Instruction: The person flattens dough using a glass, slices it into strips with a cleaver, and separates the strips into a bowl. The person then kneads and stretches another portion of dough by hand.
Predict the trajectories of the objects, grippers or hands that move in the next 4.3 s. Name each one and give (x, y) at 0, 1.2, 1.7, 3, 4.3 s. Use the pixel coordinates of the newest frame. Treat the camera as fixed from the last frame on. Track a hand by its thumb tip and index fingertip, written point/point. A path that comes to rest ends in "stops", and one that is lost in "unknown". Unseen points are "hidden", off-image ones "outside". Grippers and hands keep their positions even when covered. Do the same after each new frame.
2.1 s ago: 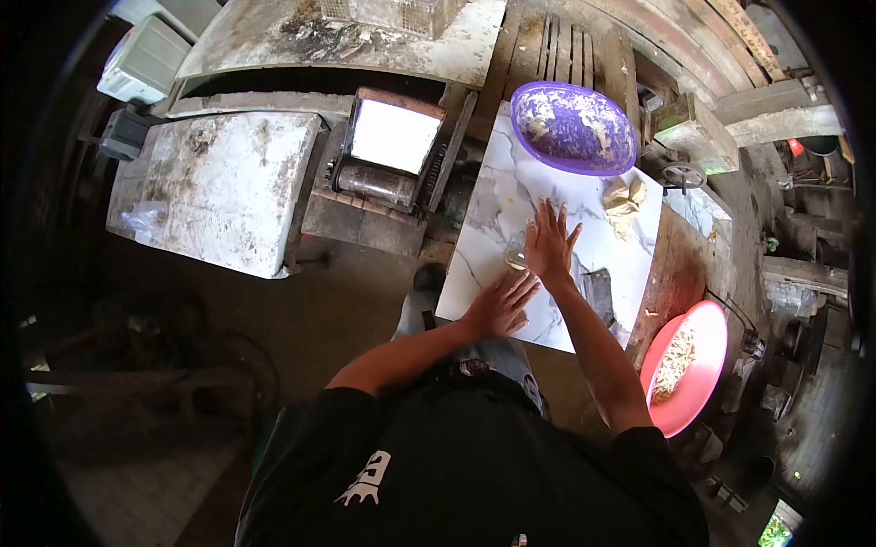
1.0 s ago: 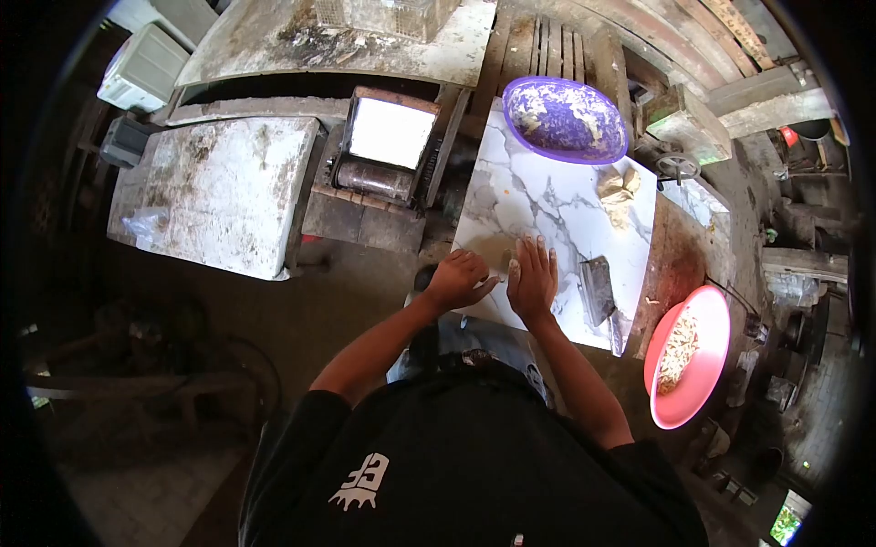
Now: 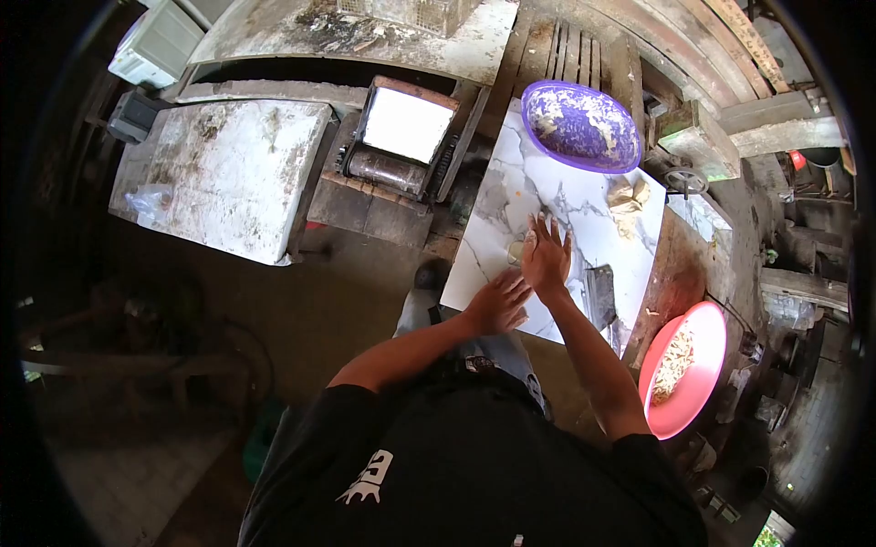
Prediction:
clear drinking glass: (526, 254) (545, 211) (531, 245) (528, 279) (527, 276)
small flat piece of dough: (519, 258) (534, 246) (516, 243) (537, 264) (532, 255)
left hand: (528, 318)/(531, 289) (538, 291)/(540, 256) (478, 228)/(475, 227) (536, 268)/(534, 256) (549, 260)/(557, 226)
right hand: (529, 239)/(532, 216) (537, 190)/(553, 170) (523, 238)/(536, 215) (518, 300)/(536, 283) (518, 297)/(533, 277)

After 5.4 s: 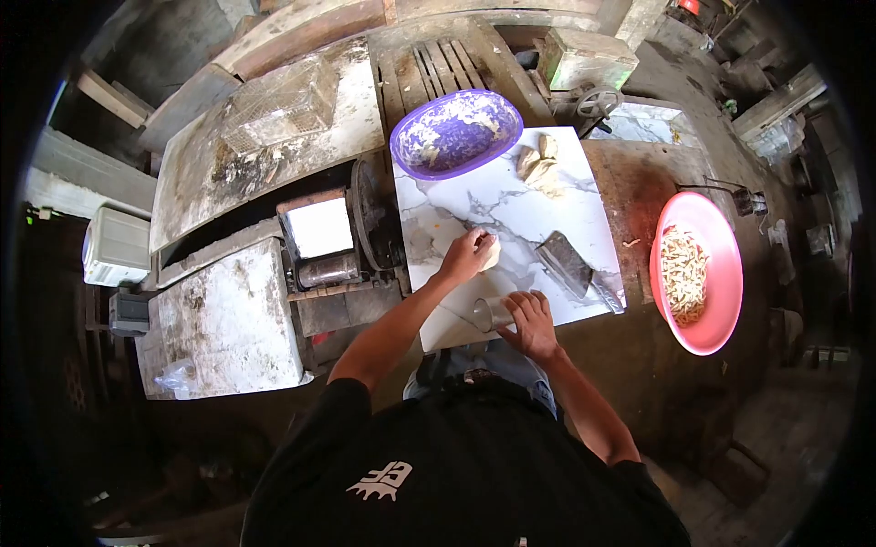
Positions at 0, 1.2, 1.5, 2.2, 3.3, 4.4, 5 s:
clear drinking glass: (495, 313) (529, 286) (523, 273) (494, 268) (481, 268) (481, 275) (508, 290)
small flat piece of dough: (489, 254) (480, 274) (483, 271) (482, 278) (483, 283) (481, 287) (479, 275)
left hand: (496, 241)/(489, 242) (505, 314)/(495, 280) (492, 297)/(491, 272) (517, 331)/(495, 297) (537, 324)/(502, 302) (528, 327)/(501, 300) (467, 273)/(458, 276)
right hand: (501, 326)/(505, 299) (515, 275)/(532, 258) (510, 264)/(531, 248) (488, 289)/(485, 248) (466, 270)/(457, 237) (480, 284)/(464, 256) (508, 306)/(495, 277)

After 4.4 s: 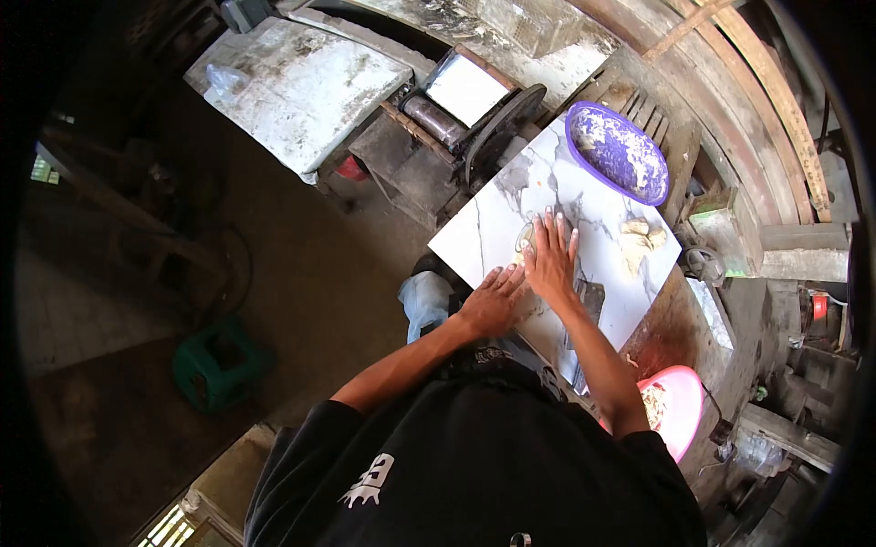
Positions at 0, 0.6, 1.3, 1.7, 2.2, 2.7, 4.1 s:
clear drinking glass: (535, 245) (540, 276) (576, 305) (580, 304) (586, 300) (586, 300) (575, 270)
small flat piece of dough: (524, 252) (529, 245) (528, 251) (526, 250) (532, 244) (539, 258) (552, 250)
left hand: (517, 320)/(524, 278) (525, 234)/(515, 228) (536, 230)/(521, 232) (532, 234)/(522, 229) (544, 243)/(538, 236) (553, 254)/(556, 245) (547, 295)/(548, 255)
right hand: (527, 249)/(540, 219) (525, 287)/(545, 256) (562, 316)/(597, 301) (565, 316)/(599, 298) (571, 312)/(603, 293) (573, 313)/(604, 293) (570, 274)/(587, 239)

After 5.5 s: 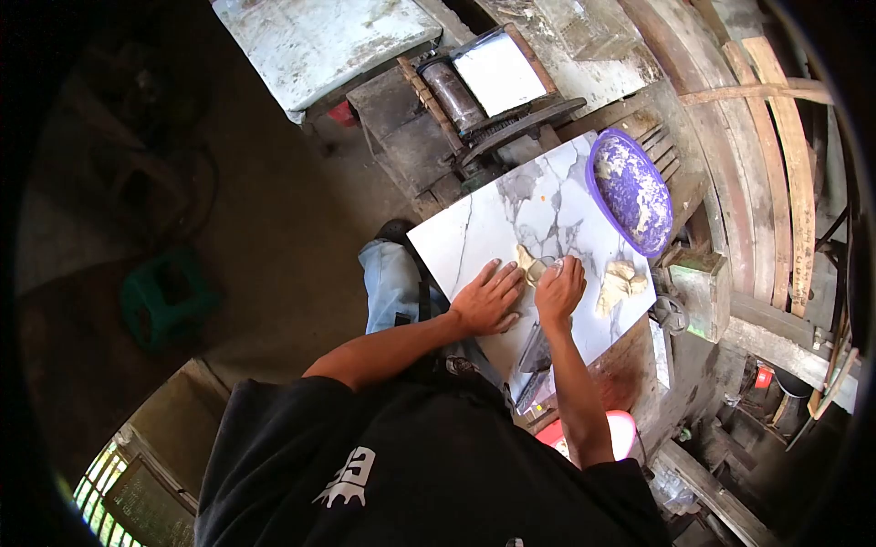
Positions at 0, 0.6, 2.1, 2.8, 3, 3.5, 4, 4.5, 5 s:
clear drinking glass: (546, 273) (546, 267) (540, 252) (533, 246) (545, 233) (569, 265) (541, 266) (535, 272) (527, 294)
left hand: (517, 316)/(520, 282) (524, 320)/(532, 285) (524, 316)/(527, 293) (516, 320)/(525, 290) (512, 321)/(523, 291) (516, 305)/(527, 267) (504, 304)/(507, 259) stops
right hand: (560, 259)/(563, 258) (563, 253)/(565, 253) (544, 242)/(549, 242) (541, 231)/(551, 232) (552, 218)/(558, 220) (599, 232)/(572, 247) (543, 255)/(552, 253) (532, 267)/(544, 265) (510, 296)/(533, 276)

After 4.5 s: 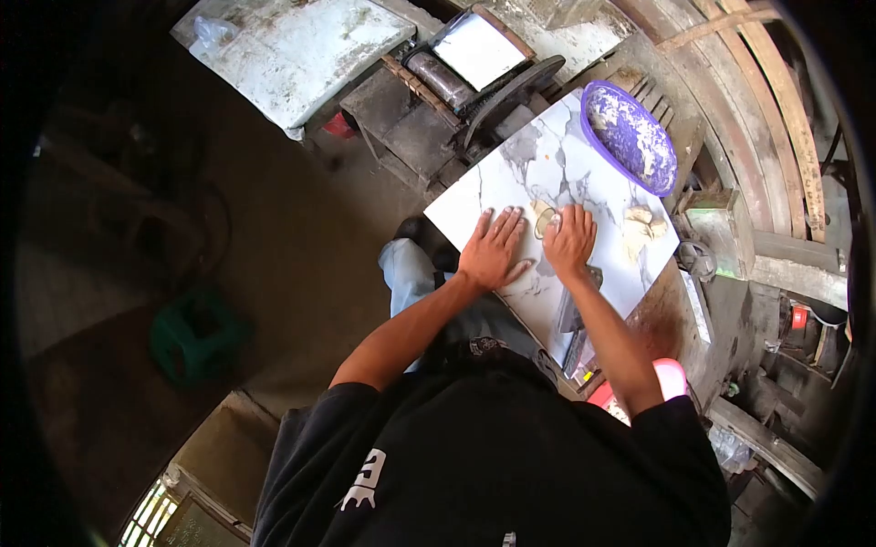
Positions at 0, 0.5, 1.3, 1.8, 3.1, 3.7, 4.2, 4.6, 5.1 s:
clear drinking glass: (554, 226) (551, 249) (561, 214) (552, 211) (530, 225) (552, 230) (575, 246) (591, 245) (619, 249)
small flat piece of dough: (547, 222) (551, 220) (547, 223) (543, 216) (519, 225) (558, 229) (559, 227) (563, 234) (554, 224)
left hand: (529, 263)/(520, 219) (527, 261)/(520, 218) (526, 255)/(512, 228) (525, 257)/(511, 230) (515, 250)/(513, 213) (523, 245)/(542, 207) (523, 265)/(551, 229) (542, 250)/(568, 230) (545, 202)/(556, 188)
right hand: (550, 221)/(561, 217) (535, 254)/(553, 230) (549, 212)/(558, 199) (550, 203)/(559, 202) (526, 216)/(543, 214) (540, 230)/(571, 227) (584, 237)/(598, 243) (603, 234)/(622, 242) (609, 247)/(642, 250)

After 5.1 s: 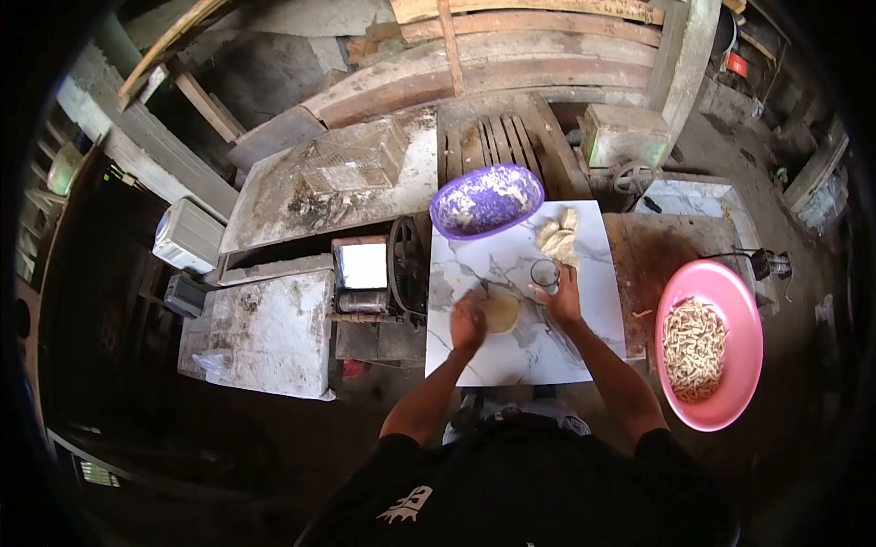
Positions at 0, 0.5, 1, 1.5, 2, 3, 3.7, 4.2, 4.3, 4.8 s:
steel cleaver: (563, 325) (563, 325) (571, 330) (554, 344) (517, 309) (526, 334) (514, 307) (512, 303) (513, 307) (529, 344)
left hand: (479, 308)/(476, 293) (486, 317)/(484, 299) (505, 320)/(504, 294) (518, 324)/(519, 295) (512, 325)/(513, 308) (511, 326)/(512, 307) (508, 327)/(508, 307) stops
right hand: (535, 287)/(556, 259) (558, 338)/(575, 319) (585, 359)/(604, 343) (558, 379)/(572, 369) (525, 340)/(529, 329) (529, 375)/(539, 365) (518, 340)/(529, 330) (518, 336)/(527, 323) (519, 340)/(528, 326) (535, 378)/(543, 369)

